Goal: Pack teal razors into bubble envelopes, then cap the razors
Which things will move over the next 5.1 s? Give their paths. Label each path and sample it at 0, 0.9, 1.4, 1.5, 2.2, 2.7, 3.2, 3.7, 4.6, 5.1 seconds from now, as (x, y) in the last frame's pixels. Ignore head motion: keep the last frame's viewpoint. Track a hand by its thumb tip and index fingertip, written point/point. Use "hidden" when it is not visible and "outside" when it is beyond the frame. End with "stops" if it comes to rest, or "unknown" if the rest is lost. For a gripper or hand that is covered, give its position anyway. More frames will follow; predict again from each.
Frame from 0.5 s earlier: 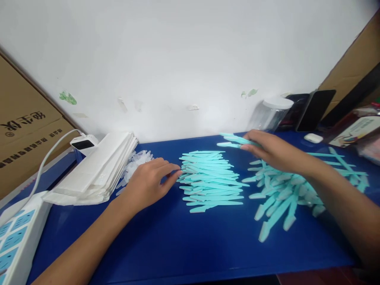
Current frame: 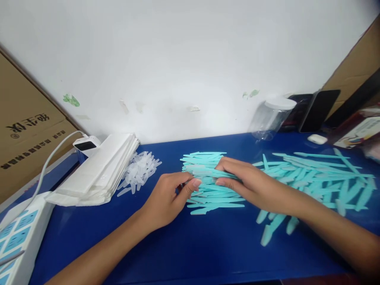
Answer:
bunch of teal razors: (214, 173) (213, 179) (229, 164) (220, 174) (218, 181) (216, 178) (215, 178) (214, 179) (224, 160) (216, 175)
teal razor: hidden (204, 179) (191, 154) (191, 154) (199, 164) (197, 166) (192, 164) (190, 166) (160, 145) (197, 173)
left hand: (199, 180)/(193, 198) (199, 188)/(197, 201) (179, 161)/(180, 176) (179, 162)/(182, 176) (181, 176)/(180, 187) (185, 180)/(182, 188) (185, 186)/(180, 188) (179, 186)/(173, 187) (146, 158)/(145, 171) (183, 185)/(182, 193)
right hand: (218, 182)/(224, 186) (218, 187)/(227, 194) (227, 169)/(230, 175) (219, 184)/(225, 191) (217, 187)/(217, 187) (220, 188)/(215, 187) (220, 185)/(215, 188) (221, 182)/(215, 185) (225, 161)/(222, 160) (218, 178)/(214, 178)

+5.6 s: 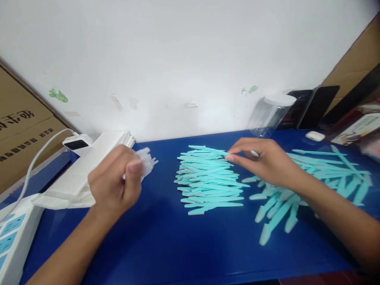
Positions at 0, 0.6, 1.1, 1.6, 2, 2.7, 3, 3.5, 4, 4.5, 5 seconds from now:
bunch of teal razors: (229, 153) (233, 151) (239, 148) (221, 175) (222, 166) hidden hidden hidden hidden hidden hidden
bunch of teal razors: hidden hidden hidden hidden hidden hidden hidden hidden (280, 188) (272, 173) (266, 164)
right hand: (227, 160)/(226, 162) (227, 157)/(225, 152) (239, 149)/(234, 152) (230, 178)/(225, 183) (221, 171)/(215, 174) (290, 161)/(276, 138) (279, 199)/(262, 165) (287, 223)/(262, 180) (276, 195)/(274, 189) (270, 180)/(267, 174) (264, 171)/(263, 168)

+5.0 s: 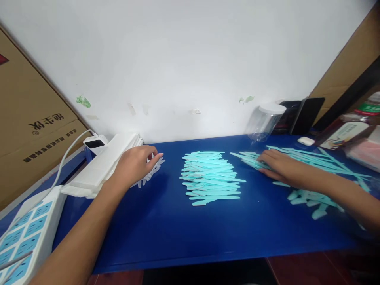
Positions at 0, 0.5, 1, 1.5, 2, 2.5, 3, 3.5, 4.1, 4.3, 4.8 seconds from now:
bunch of teal razors: (261, 164) (248, 145) (205, 155) (199, 166) (207, 163) (209, 170) (212, 167) (224, 153) (227, 153) (230, 148) (225, 150)
teal razor: hidden hidden hidden hidden hidden hidden hidden hidden (203, 172) (205, 166) (201, 157)
left hand: (162, 155)/(154, 160) (164, 156)/(156, 161) (187, 167)/(185, 169) (196, 173)/(191, 183) (193, 171)/(190, 181) (198, 177)/(191, 192) (194, 172)/(185, 189) (183, 161)/(178, 178) (187, 170)/(185, 182) (193, 178)/(189, 186) (195, 178)/(189, 186)
right hand: (259, 170)/(259, 168) (241, 142)/(248, 146) (206, 161)/(212, 165) (199, 172)/(204, 178) (208, 172)/(224, 176) (208, 177)/(226, 180) (209, 174)/(227, 177) (213, 156)/(216, 161) (214, 152)/(226, 166) (217, 148)/(231, 162) (218, 151)/(218, 147)

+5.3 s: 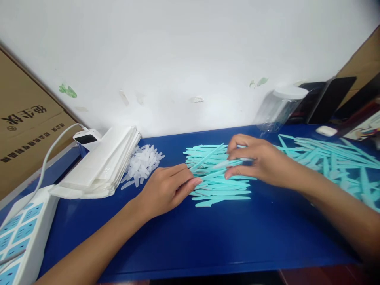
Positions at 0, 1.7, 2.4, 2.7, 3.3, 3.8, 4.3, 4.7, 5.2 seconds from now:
bunch of teal razors: (229, 164) (236, 153) (244, 142) (237, 148) (217, 177) (224, 162) (234, 157) (236, 163) (225, 171)
right hand: (225, 177)/(230, 172) (228, 160)/(227, 158) (229, 146)/(231, 146) (225, 153)/(226, 152) (211, 183)/(214, 181) (218, 166)/(229, 175) (218, 164)/(224, 166) (216, 171)/(219, 171) (220, 178)/(217, 180)

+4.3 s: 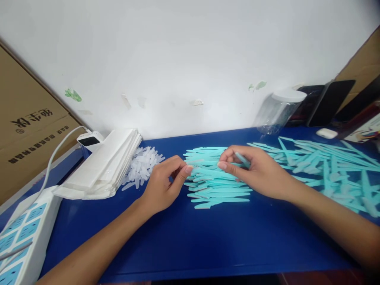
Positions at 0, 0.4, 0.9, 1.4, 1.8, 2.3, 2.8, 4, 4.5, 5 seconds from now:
bunch of teal razors: (233, 161) (235, 167) (224, 174) (241, 156) (241, 156) (230, 154) (220, 174) hidden hidden hidden
bunch of teal razors: hidden hidden hidden hidden hidden hidden (266, 153) (266, 153) (260, 151) (255, 130)
translucent razor cap: hidden hidden (196, 172) (165, 146) (159, 151) hidden hidden hidden hidden hidden
left hand: (190, 168)/(184, 182) (195, 174)/(192, 187) (191, 172)/(191, 177) (162, 148)/(163, 153) (158, 151)/(152, 157) (152, 153)/(152, 154) (195, 178)/(193, 167) (144, 150)/(141, 149) (179, 164)/(179, 158) (179, 165)/(179, 161)
right hand: (216, 167)/(223, 170) (215, 174)/(218, 174) (219, 181)/(216, 183) (229, 162)/(228, 163) (225, 163)/(226, 162) (231, 159)/(215, 150) (218, 181)/(222, 178) (274, 164)/(273, 147) (252, 152)/(261, 150) (255, 133)/(265, 139)

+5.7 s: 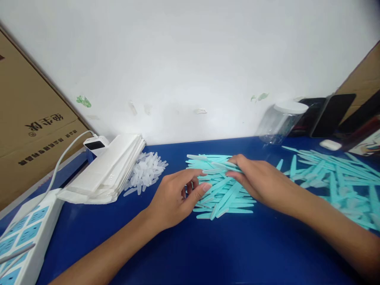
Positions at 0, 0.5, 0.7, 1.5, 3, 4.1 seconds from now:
bunch of teal razors: (221, 165) (234, 166) (239, 157) (236, 169) (229, 172) (230, 175)
translucent razor cap: hidden (195, 172) (187, 163) (180, 167) hidden hidden
left hand: (207, 186)/(208, 177) (193, 171)/(193, 178) (184, 166)/(186, 170) (178, 167)/(180, 172) (195, 176)/(194, 166) (206, 191)/(207, 194)
right hand: (226, 175)/(230, 172) (235, 172)/(241, 172) (242, 166)/(249, 166) (237, 179)/(247, 182) (225, 179)/(234, 183) (228, 178)/(227, 191)

